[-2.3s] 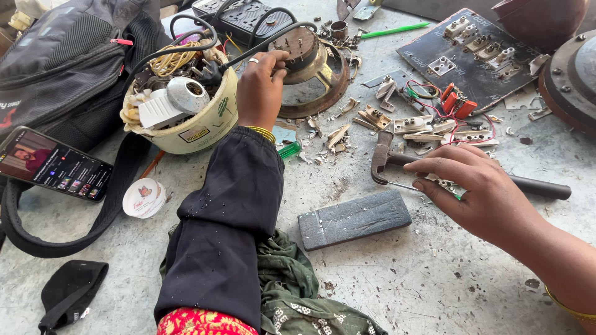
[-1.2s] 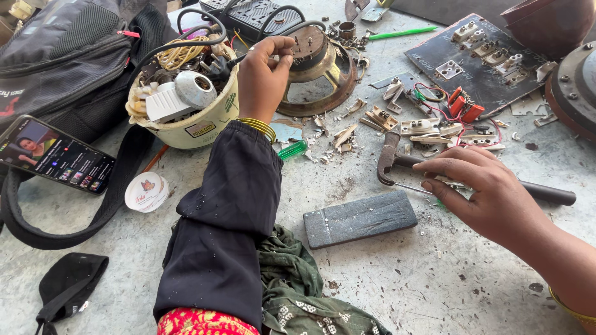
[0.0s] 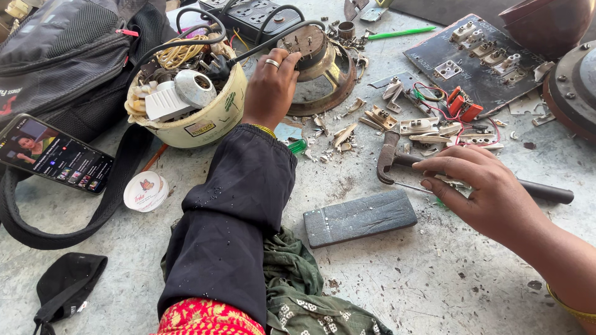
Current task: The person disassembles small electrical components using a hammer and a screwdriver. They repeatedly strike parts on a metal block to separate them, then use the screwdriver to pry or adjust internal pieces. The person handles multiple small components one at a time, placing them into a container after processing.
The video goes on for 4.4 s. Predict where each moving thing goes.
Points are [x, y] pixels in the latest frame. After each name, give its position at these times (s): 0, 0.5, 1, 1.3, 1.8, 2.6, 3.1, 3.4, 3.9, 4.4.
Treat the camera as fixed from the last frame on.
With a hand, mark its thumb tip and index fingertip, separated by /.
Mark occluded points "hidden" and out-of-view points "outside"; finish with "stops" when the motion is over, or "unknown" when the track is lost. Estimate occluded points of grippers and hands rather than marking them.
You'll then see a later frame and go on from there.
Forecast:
claw hammer with dark handle: [451, 173] [451, 173] [451, 173] [451, 173] [448, 177] [446, 166] [432, 202] [430, 217] [435, 197] [485, 156]
gray rectangular block: [360, 219] [360, 219] [360, 219] [360, 219] [360, 219] [360, 219] [360, 219] [356, 228] [351, 227] [351, 228]
white switch piece with metal terminal: hidden hidden hidden hidden [337, 121] [338, 230] [330, 225] [327, 227] [328, 225] [303, 201]
left hand: [298, 75]/[299, 54] [299, 73]/[298, 52] [223, 77]/[220, 66] [278, 93]/[273, 67] [332, 132]/[335, 123] [337, 250]/[334, 217] [330, 244]/[326, 217] [330, 246]/[327, 217] [329, 243]/[326, 216] [301, 211]/[302, 190]
right hand: [426, 186]/[418, 169] [429, 186]/[420, 169] [428, 184]/[419, 166] [426, 183]/[421, 163] [424, 184]/[425, 158] [440, 179]/[445, 153] [422, 222]/[407, 199] [416, 230]/[399, 202] [425, 216]/[411, 175] [453, 156]/[458, 134]

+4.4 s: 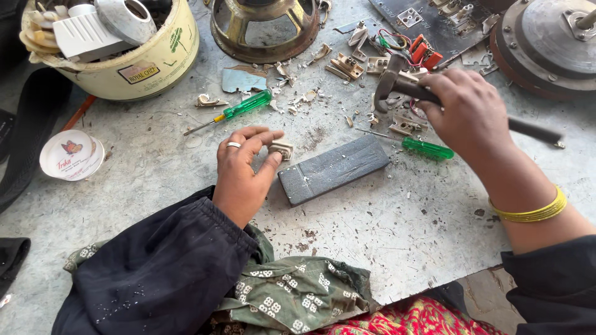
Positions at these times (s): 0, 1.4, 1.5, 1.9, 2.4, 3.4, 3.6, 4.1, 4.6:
claw hammer with dark handle: [447, 102] [448, 108] [450, 93] [438, 138] [433, 151] [426, 155] [414, 134] [413, 141] [411, 153]
small white socket fragment: hidden [345, 149] [345, 153] [342, 158] [344, 156] [341, 160] [347, 160] [329, 148] [334, 152]
left hand: [279, 159]/[280, 137] [342, 163]/[334, 158] [337, 164]/[335, 156] [334, 169]/[333, 160] [336, 167]/[335, 156] [334, 171]/[331, 161] [342, 167]/[335, 160] [326, 148]/[319, 148] [323, 158]/[317, 151]
right hand: [420, 104]/[425, 83] [417, 110]/[420, 89] [420, 102]/[418, 80] [423, 148]/[413, 126] [407, 160]/[393, 146] [408, 162]/[388, 142] [413, 156]/[401, 130] [410, 153]/[400, 129] [399, 163]/[387, 137]

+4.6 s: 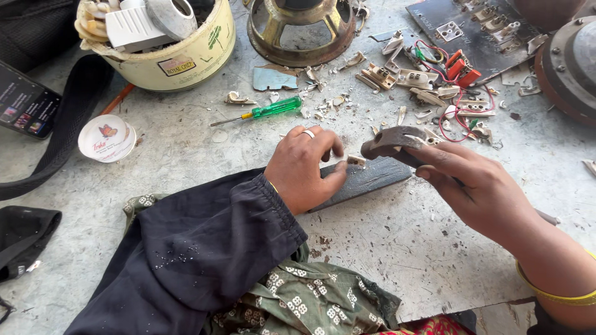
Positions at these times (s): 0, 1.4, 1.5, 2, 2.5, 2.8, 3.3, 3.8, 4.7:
claw hammer with dark handle: [438, 169] [457, 153] [446, 163] [443, 158] [440, 162] [415, 171] [449, 157] [428, 180] [462, 145]
left hand: [344, 166]/[338, 157] [350, 173]/[352, 164] [353, 174]/[351, 159] [353, 167]/[355, 156] [357, 175]/[339, 105] [368, 226]/[361, 122] [362, 211]/[360, 115] [363, 207]/[365, 111] [334, 162]/[346, 150]
right hand: [423, 178]/[413, 150] [440, 173]/[430, 146] [436, 176]/[425, 145] [434, 172]/[421, 140] [429, 184]/[414, 160] [411, 185]/[398, 159] [425, 182]/[406, 163] [416, 194]/[398, 167] [436, 133]/[418, 110]

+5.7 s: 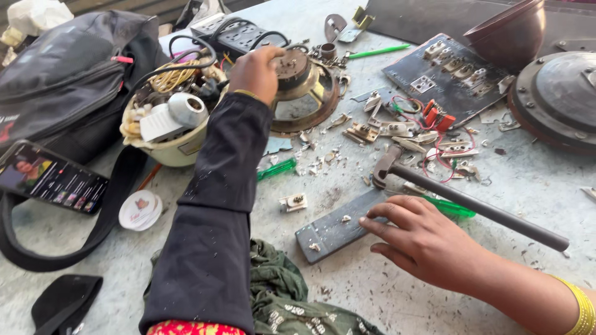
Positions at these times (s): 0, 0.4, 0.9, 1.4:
white switch piece with metal terminal: [294, 202] [294, 202] [294, 183] [277, 149]
left hand: [275, 61]/[281, 49] [292, 172]/[295, 154] [282, 189]/[283, 179] [253, 159]/[257, 150]
right hand: [374, 250]/[362, 221] [371, 254]/[347, 221] outside/[330, 324] [335, 275]/[313, 233]

